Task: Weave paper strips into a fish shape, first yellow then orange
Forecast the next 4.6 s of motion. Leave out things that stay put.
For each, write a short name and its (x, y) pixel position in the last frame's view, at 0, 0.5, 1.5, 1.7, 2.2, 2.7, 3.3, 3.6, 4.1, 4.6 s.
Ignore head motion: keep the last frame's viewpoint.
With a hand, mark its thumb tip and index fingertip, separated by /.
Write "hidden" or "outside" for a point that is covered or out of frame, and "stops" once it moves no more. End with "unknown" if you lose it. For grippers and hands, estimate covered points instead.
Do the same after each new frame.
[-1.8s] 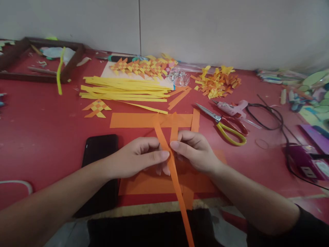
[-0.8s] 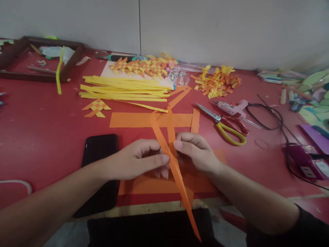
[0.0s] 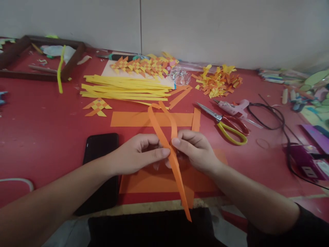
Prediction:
split orange paper strip: (172, 154) (170, 152) (168, 146) (166, 140) (163, 139) (162, 139) (162, 135) (160, 133) (157, 130) (158, 130)
left hand: (173, 151)/(172, 159) (170, 146)/(168, 153) (173, 148)/(170, 159) (172, 152)/(168, 160) (171, 148)/(172, 158) (170, 152)/(171, 162) (171, 149)/(167, 156) (169, 148)/(167, 154) (170, 146)/(165, 155) (168, 145)/(165, 152)
right hand: (172, 138)/(179, 152) (171, 143)/(179, 151) (171, 140)/(178, 149) (170, 146)/(178, 154) (171, 142)/(179, 150) (170, 147)/(179, 155) (171, 141)/(178, 150) stops

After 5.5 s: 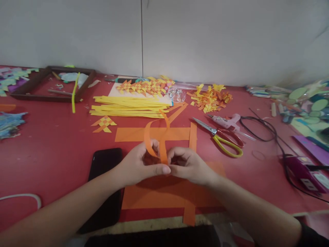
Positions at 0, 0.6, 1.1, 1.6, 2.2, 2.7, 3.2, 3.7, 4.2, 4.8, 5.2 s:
split orange paper strip: (162, 141) (154, 128) (154, 129) (139, 121) (140, 114) stops
long orange paper strip: (191, 185) (191, 185) (191, 185) (191, 185) (191, 185) (192, 170) (180, 176) (192, 172) (183, 147) (195, 150) (192, 143)
left hand: (171, 172)/(163, 159) (133, 120)/(129, 113) (151, 137)/(142, 122) (127, 118)/(120, 109) (97, 105)/(67, 99) (155, 158)/(160, 147) (153, 140)/(158, 136) (155, 151)/(156, 140) (154, 143)/(152, 140) (153, 147)/(156, 146) (159, 155)/(158, 147)
right hand: (163, 173)/(170, 166) (168, 151)/(171, 151) (165, 147)/(162, 148) (161, 127)/(152, 128) (171, 120)/(168, 114) (191, 140)/(191, 125) (178, 143)/(169, 130) (178, 157)/(155, 140) (176, 155)/(174, 134) (162, 152)/(159, 153) (165, 149)/(160, 149)

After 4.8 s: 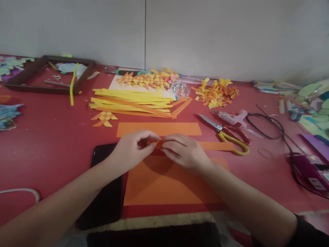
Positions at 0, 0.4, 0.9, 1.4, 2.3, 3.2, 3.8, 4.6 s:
long orange paper strip: (203, 146) (199, 139) (198, 137) (193, 132) (196, 138) (195, 132) (196, 137) (195, 132)
left hand: (156, 143)/(159, 141) (162, 151)/(161, 143) (161, 147)/(165, 137) (159, 139)/(156, 133) (165, 144)/(161, 139) (162, 142)/(158, 138) (164, 151)/(166, 153) (158, 141)/(156, 133)
right hand: (166, 148)/(162, 149) (169, 145)/(164, 145) (170, 143)/(166, 143) (165, 156)/(166, 156) (170, 143)/(171, 145) (175, 136)/(177, 142) (167, 145)/(172, 155) (174, 137)/(176, 144)

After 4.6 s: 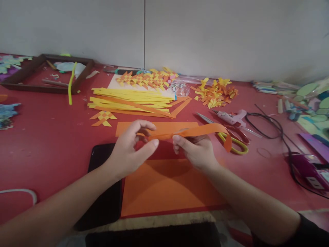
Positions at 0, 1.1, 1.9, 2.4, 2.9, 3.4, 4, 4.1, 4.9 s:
long orange paper strip: (194, 131) (189, 139) (192, 131) (191, 127) (185, 130) (185, 129) (182, 133) (181, 133) (175, 140)
left hand: (157, 140)/(155, 132) (165, 146)/(166, 149) (165, 145)/(164, 149) (164, 148)/(163, 150) (167, 151)/(162, 160) (167, 151)/(161, 160) (168, 152)/(164, 161) (168, 151)/(163, 161) (170, 155)/(167, 164)
right hand: (173, 136)/(175, 143) (166, 144)/(167, 150) (170, 141)/(172, 148) (172, 138)/(178, 143) (170, 141)/(174, 148) (173, 137)/(179, 143) (168, 145)/(169, 149) (168, 145)/(169, 149) (171, 144)/(177, 147)

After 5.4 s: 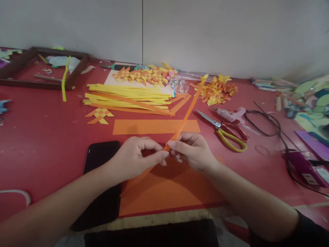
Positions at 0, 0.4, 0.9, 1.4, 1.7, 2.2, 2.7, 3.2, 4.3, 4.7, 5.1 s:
long orange paper strip: (171, 142) (167, 146) (166, 148) (165, 149) (163, 153) (155, 168) (150, 174) (147, 176) (139, 180) (140, 182) (138, 184)
right hand: (168, 142)/(172, 149) (169, 143)/(170, 149) (171, 142)/(175, 146) (167, 147)/(172, 152) (174, 138)/(181, 143) (167, 143)/(171, 149) (171, 141)/(178, 146) (167, 145)/(173, 149) (171, 143)/(179, 145) (169, 145)/(175, 148) (171, 142)/(179, 146)

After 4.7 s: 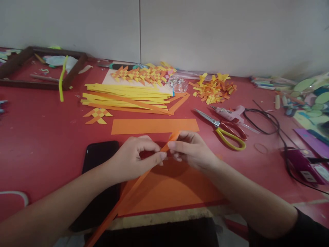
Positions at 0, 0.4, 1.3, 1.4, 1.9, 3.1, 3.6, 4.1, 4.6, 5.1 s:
long orange paper strip: (138, 182) (136, 184) (141, 179) (142, 178) (146, 185) (197, 181) (187, 188) (194, 190) (196, 194) (194, 194)
left hand: (166, 155)/(163, 165) (165, 155)/(164, 166) (165, 151)/(169, 136) (165, 152)/(168, 135) (170, 166)/(173, 135) (153, 131)/(149, 126) (157, 142)/(156, 134) (119, 149)/(114, 139) (119, 146)/(115, 137) (126, 144)/(122, 132)
right hand: (167, 144)/(173, 147) (169, 141)/(177, 145) (167, 142)/(169, 145) (164, 145)/(166, 149) (171, 138)/(177, 140) (168, 151)/(174, 151) (164, 149)/(169, 149) (168, 142)/(174, 143) (167, 145)/(173, 145) (166, 146)/(172, 146)

